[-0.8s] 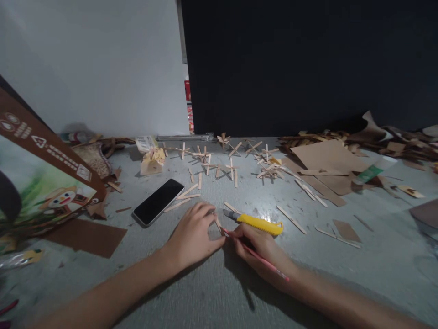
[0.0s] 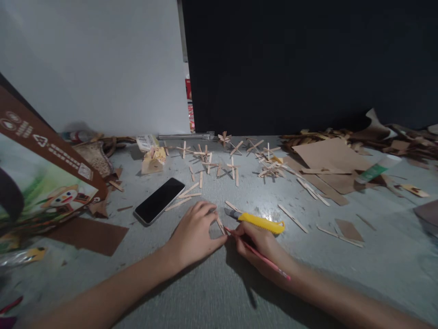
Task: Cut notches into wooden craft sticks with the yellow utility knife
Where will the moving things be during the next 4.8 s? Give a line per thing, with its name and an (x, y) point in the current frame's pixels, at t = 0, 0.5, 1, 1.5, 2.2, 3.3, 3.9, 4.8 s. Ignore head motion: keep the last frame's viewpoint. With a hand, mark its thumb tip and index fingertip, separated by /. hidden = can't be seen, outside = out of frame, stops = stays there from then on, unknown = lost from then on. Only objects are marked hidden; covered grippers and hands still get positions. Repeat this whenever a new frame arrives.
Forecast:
pink pencil: (258, 255) (259, 254) (258, 255) (258, 256) (267, 250) (263, 247) (259, 243) (259, 243)
left hand: (223, 236)/(219, 226) (223, 235)/(219, 226) (223, 235)/(219, 226) (223, 235)/(220, 225) (224, 232)/(216, 231) (220, 232)/(215, 237) stops
right hand: (238, 237)/(238, 244) (236, 236)/(238, 244) (237, 237)/(238, 244) (238, 238)/(239, 246) (241, 230)/(232, 228) (233, 238)/(235, 242) stops

